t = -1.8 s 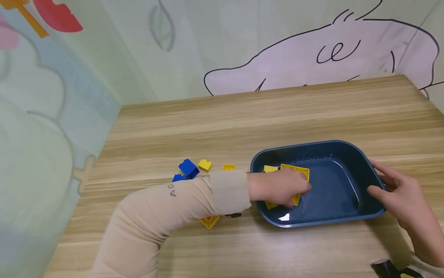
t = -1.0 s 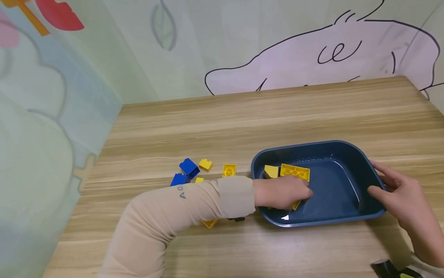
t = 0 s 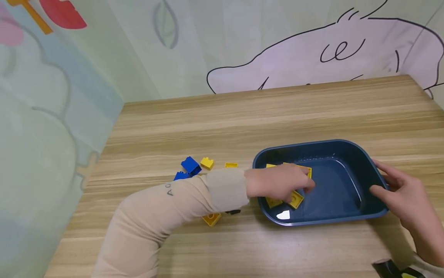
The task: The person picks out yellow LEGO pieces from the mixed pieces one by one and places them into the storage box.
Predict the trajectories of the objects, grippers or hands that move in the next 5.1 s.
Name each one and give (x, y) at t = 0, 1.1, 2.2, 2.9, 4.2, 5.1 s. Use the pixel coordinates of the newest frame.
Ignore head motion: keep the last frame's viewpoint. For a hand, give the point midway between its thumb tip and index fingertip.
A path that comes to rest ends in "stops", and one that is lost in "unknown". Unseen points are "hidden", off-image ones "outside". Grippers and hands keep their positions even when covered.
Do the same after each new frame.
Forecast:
long yellow LEGO brick: (231, 165) (231, 165) (233, 176) (231, 170) (267, 179) (284, 208)
left hand: (290, 197) (236, 164) (232, 175) (229, 166) (266, 173) (284, 213)

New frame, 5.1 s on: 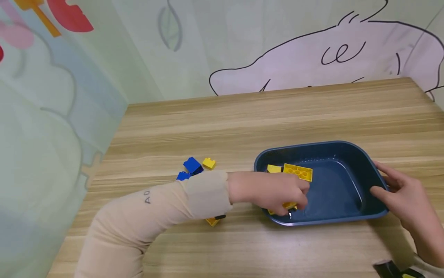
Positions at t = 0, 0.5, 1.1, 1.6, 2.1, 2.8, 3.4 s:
left hand: (285, 213) (286, 220) (284, 222) (287, 218) (278, 207) (242, 173) (212, 167)

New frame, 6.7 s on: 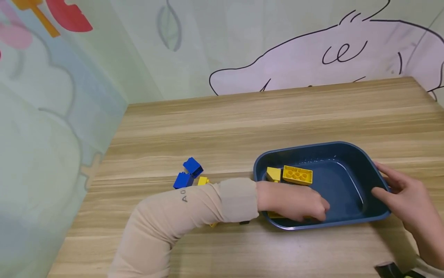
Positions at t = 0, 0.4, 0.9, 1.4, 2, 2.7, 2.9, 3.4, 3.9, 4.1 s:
small yellow LEGO brick: (203, 181) (203, 181) (203, 181) (203, 181) (203, 181) (205, 183) (205, 183) (206, 182) (223, 176) (230, 175)
left hand: (304, 222) (303, 223) (304, 221) (287, 202) (243, 174) (202, 186) (201, 188) (202, 187) (219, 180) (226, 178)

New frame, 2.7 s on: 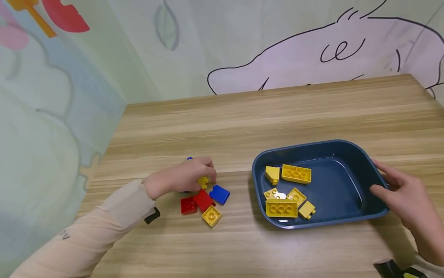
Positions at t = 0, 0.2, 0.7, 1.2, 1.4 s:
small yellow LEGO brick: (203, 182) (204, 183) (205, 182) (221, 176) (228, 174)
left hand: (201, 186) (200, 188) (201, 186) (218, 180) (224, 178)

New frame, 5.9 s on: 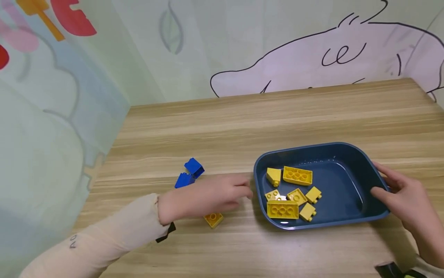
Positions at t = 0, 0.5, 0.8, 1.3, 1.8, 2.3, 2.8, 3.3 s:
square yellow LEGO brick: (213, 219) (216, 222) (217, 222) (230, 212) (272, 197) (306, 185) (325, 179) (326, 181)
left hand: (238, 201) (212, 220) (212, 219) (225, 212) (268, 197) (299, 186) (315, 181) (318, 182)

